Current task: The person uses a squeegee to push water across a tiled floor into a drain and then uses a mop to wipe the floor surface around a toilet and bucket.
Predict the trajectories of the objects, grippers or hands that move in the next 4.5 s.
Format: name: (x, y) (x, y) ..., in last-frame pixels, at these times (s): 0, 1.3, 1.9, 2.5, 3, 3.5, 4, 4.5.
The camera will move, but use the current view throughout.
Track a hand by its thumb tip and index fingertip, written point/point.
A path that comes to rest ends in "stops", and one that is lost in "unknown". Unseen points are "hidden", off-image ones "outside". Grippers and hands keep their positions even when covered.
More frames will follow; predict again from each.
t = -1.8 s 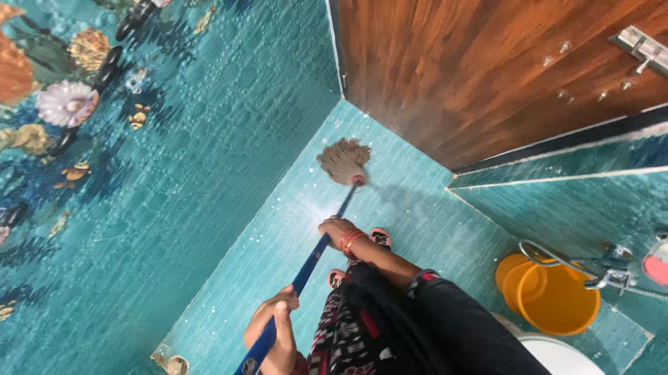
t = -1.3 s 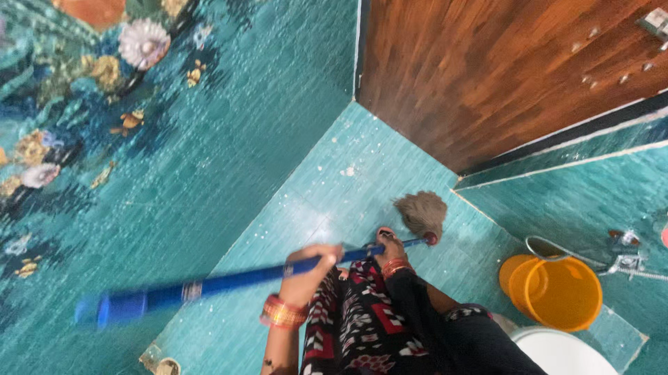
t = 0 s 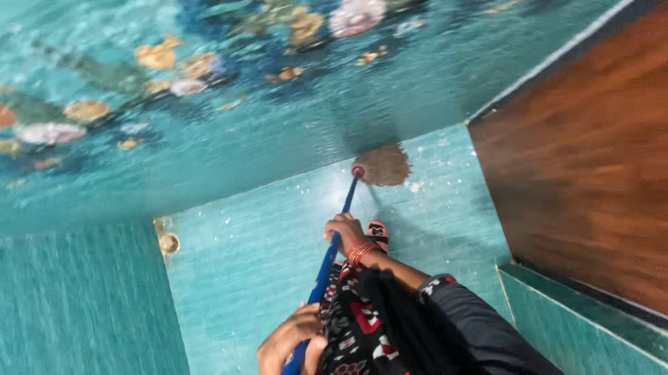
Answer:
blue-handled string mop: (330, 255) (331, 321) (289, 335) (330, 374) (355, 373) (303, 340) (256, 331) (216, 290)
left hand: (326, 329)/(318, 330) (288, 342)/(291, 351) outside outside outside (253, 363)/(259, 363) outside outside
right hand: (327, 235)/(330, 234) (353, 298)/(361, 302) (304, 292)/(307, 291) (347, 333)/(352, 332) (374, 340)/(378, 336) (336, 317)/(339, 322) (295, 287)/(297, 287) (241, 254)/(244, 253)

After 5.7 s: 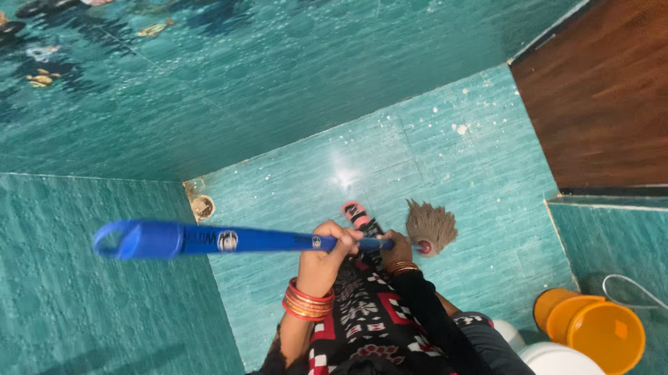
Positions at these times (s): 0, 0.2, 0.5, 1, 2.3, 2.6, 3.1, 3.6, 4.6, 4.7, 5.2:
blue-handled string mop: (369, 244) (369, 239) (357, 214) (291, 237) (315, 254) (283, 278) (241, 317) (306, 312) (309, 337) (291, 337) (294, 331)
left hand: (351, 240)/(349, 245) (360, 263)/(350, 271) (356, 269)/(342, 277) (322, 293)/(307, 298) (269, 282)/(271, 280) (230, 339)/(230, 336) outside outside/(255, 374) outside outside outside
right hand: (381, 238)/(385, 240) (375, 223)/(377, 226) (355, 190)/(359, 193) (283, 222)/(286, 221) (335, 238)/(343, 237) (305, 249)/(311, 250) (254, 294)/(260, 290) (325, 287)/(328, 277) (316, 297)/(323, 299) (296, 307)/(305, 305) (307, 324)/(309, 312)

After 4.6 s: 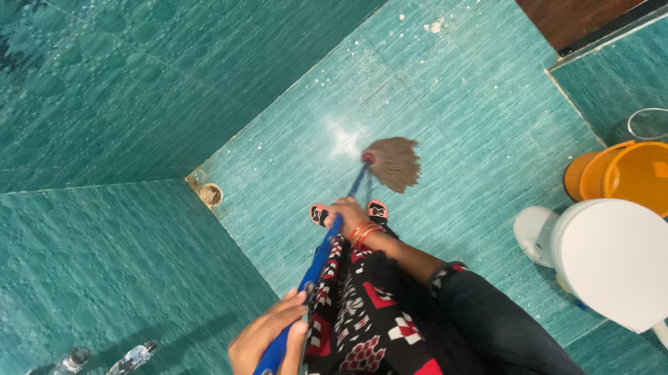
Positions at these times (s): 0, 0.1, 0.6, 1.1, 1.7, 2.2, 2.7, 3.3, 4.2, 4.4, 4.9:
blue-handled string mop: (326, 247) (311, 256) (317, 257) (394, 220) (419, 191) (480, 148) (532, 176) (535, 129) (506, 59) (512, 61) (593, 50)
left hand: (295, 321)/(295, 310) (271, 336)/(275, 324) (237, 315)/(247, 312) (371, 226)/(375, 226) (413, 188)/(410, 191) (547, 103)/(532, 110) (645, 145)/(633, 146) outside outside outside outside
right hand: (329, 221)/(336, 220) (313, 236)/(320, 231) (331, 251)/(330, 241) (401, 214)/(408, 214) (420, 193)/(426, 192) (451, 164)/(459, 167) (473, 183)/(478, 187) (472, 153)/(466, 160) (457, 100)/(453, 108) (461, 96)/(456, 101) (525, 105)/(522, 105)

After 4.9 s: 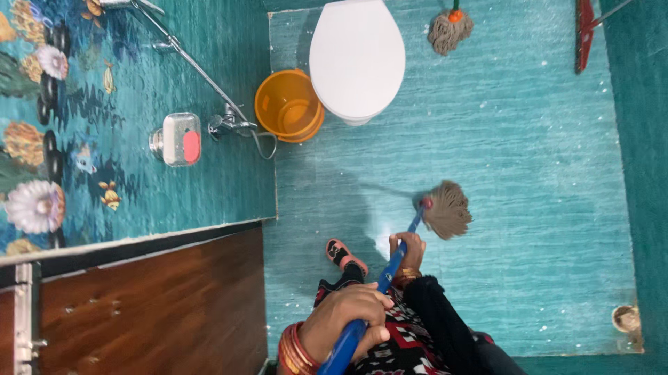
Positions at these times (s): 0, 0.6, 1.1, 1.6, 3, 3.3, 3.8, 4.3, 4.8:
blue-handled string mop: (391, 268) (275, 266) (283, 289) (386, 286) (265, 367) (303, 333) (430, 267) (500, 266) (582, 226)
left hand: (391, 334)/(373, 331) (285, 346)/(276, 344) (248, 353)/(254, 356) (373, 343)/(376, 343) outside outside (431, 305)/(428, 298) (527, 272)/(519, 264) (661, 203)/(640, 203)
right hand: (392, 236)/(396, 239) (272, 242)/(276, 238) (300, 271)/(295, 265) (393, 264)/(393, 257) (281, 348)/(276, 338) (325, 311)/(322, 304) (425, 256)/(431, 249) (485, 265)/(492, 263) (541, 231)/(546, 235)

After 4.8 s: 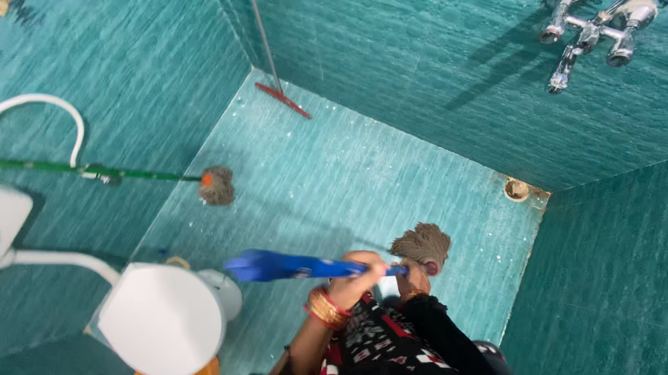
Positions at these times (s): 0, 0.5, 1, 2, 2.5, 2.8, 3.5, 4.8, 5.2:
blue-handled string mop: (390, 271) (362, 207) (329, 140) (285, 232) (301, 212) (279, 238) (280, 358) (359, 270) (333, 292)
left hand: (378, 270)/(373, 279) (343, 171)/(335, 170) (316, 125)/(297, 140) (263, 320)/(272, 311) (238, 237)/(250, 235) (233, 264)/(235, 280) outside (333, 326)/(333, 317) (319, 359)/(318, 358)
right hand: (393, 265)/(398, 262) (365, 218)/(370, 215) (336, 148)/(341, 145) (297, 225)/(292, 219) (325, 209)/(327, 205) (296, 225)/(303, 221) (275, 344)/(272, 339) (368, 247)/(366, 244) (336, 266)/(338, 266)

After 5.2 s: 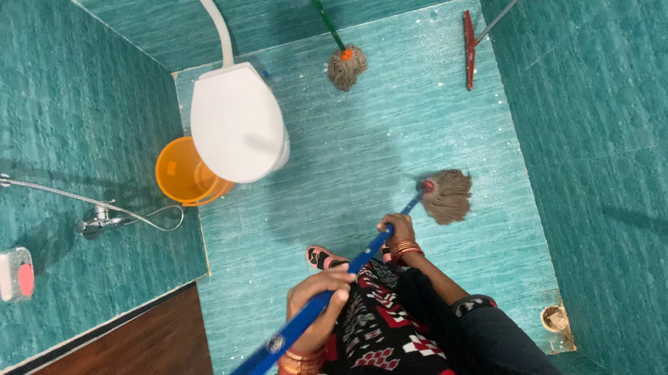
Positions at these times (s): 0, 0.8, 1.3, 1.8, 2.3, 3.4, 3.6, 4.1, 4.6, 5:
blue-handled string mop: (374, 247) (240, 307) (287, 301) (387, 284) (380, 301) (345, 337) (330, 335) (226, 355) outside (235, 358)
left hand: (347, 289)/(345, 287) outside (210, 370)/(219, 370) (356, 318)/(359, 312) outside outside outside outside outside outside
right hand: (380, 227)/(382, 228) (251, 291)/(248, 288) (312, 283)/(310, 277) (401, 264)/(404, 264) (375, 256)/(380, 255) (364, 304)/(363, 298) (352, 301)/(356, 301) (260, 306)/(263, 306) (219, 347)/(218, 344) (265, 335)/(266, 327)

